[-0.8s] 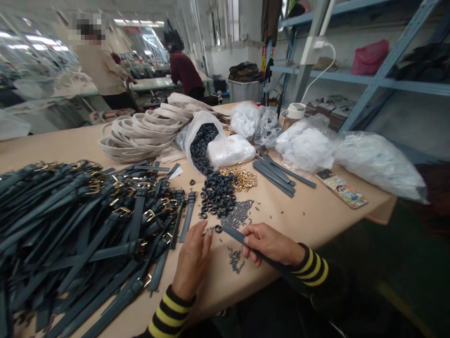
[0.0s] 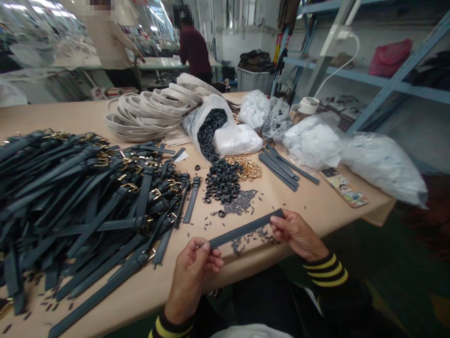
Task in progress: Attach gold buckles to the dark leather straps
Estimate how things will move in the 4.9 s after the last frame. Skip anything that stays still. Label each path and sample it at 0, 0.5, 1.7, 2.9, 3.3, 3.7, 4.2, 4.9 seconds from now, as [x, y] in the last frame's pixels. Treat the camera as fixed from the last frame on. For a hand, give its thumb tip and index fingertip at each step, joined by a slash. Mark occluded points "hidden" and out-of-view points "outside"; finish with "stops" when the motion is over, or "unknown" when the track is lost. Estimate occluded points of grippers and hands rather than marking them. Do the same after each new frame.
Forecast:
dark leather strap: [246, 229] [256, 273] [244, 250] [240, 243] [243, 233] [279, 222] [286, 221] [290, 232]
pile of gold buckles: [245, 168] [245, 168] [245, 168] [245, 168] [245, 168] [242, 161] [237, 165] [245, 188]
left hand: [215, 243]/[210, 249] [224, 238]/[227, 246] [220, 237]/[225, 238] [235, 232]/[232, 234] [246, 228]/[245, 231] [262, 169]/[259, 167] [263, 175]/[259, 170] [238, 205]/[240, 204]
right hand: [269, 220]/[272, 224] [238, 250]/[243, 263] [241, 251]/[240, 250] [244, 240]/[250, 254] [244, 232]/[241, 225] [271, 205]/[270, 214] [277, 203]/[275, 212] [277, 206]/[273, 214]

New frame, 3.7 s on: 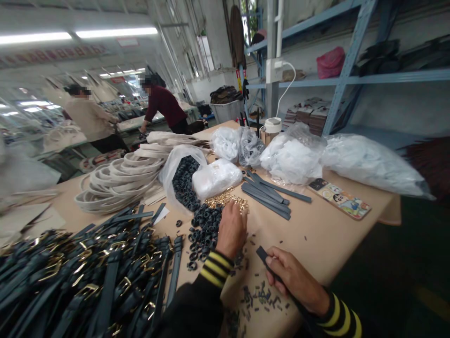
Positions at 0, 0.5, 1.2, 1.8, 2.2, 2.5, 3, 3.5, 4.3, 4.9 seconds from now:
dark leather strap: [280, 281] [288, 276] [297, 294] [289, 297] [280, 298] [272, 288] [286, 287] [265, 303] outside outside
gold buckle: hidden hidden hidden hidden hidden hidden hidden [233, 309] outside outside
pile of gold buckles: [226, 201] [224, 205] [236, 234] stops
left hand: [245, 211]/[242, 208] [251, 211]/[247, 205] [227, 268]/[231, 264] [227, 259]/[231, 261] [257, 274]/[259, 283] [245, 272]/[249, 278] [246, 264]/[245, 273] [234, 301]/[232, 311] outside outside
right hand: [264, 257]/[267, 270] [271, 252]/[272, 265] [271, 257]/[270, 269] [263, 263]/[263, 273] [260, 281]/[262, 294] [264, 283]/[267, 297] [269, 268]/[270, 279] [240, 308]/[242, 315] [230, 337]/[222, 319] outside

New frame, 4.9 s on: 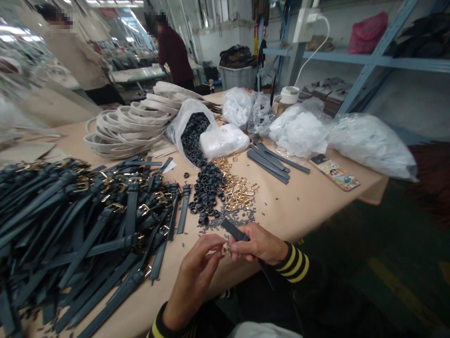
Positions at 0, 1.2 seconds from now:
dark leather strap: [250, 249] [247, 258]
left hand: [222, 253]/[228, 244] [225, 244]/[225, 245]
right hand: [230, 249]/[232, 250] [242, 256]/[240, 258]

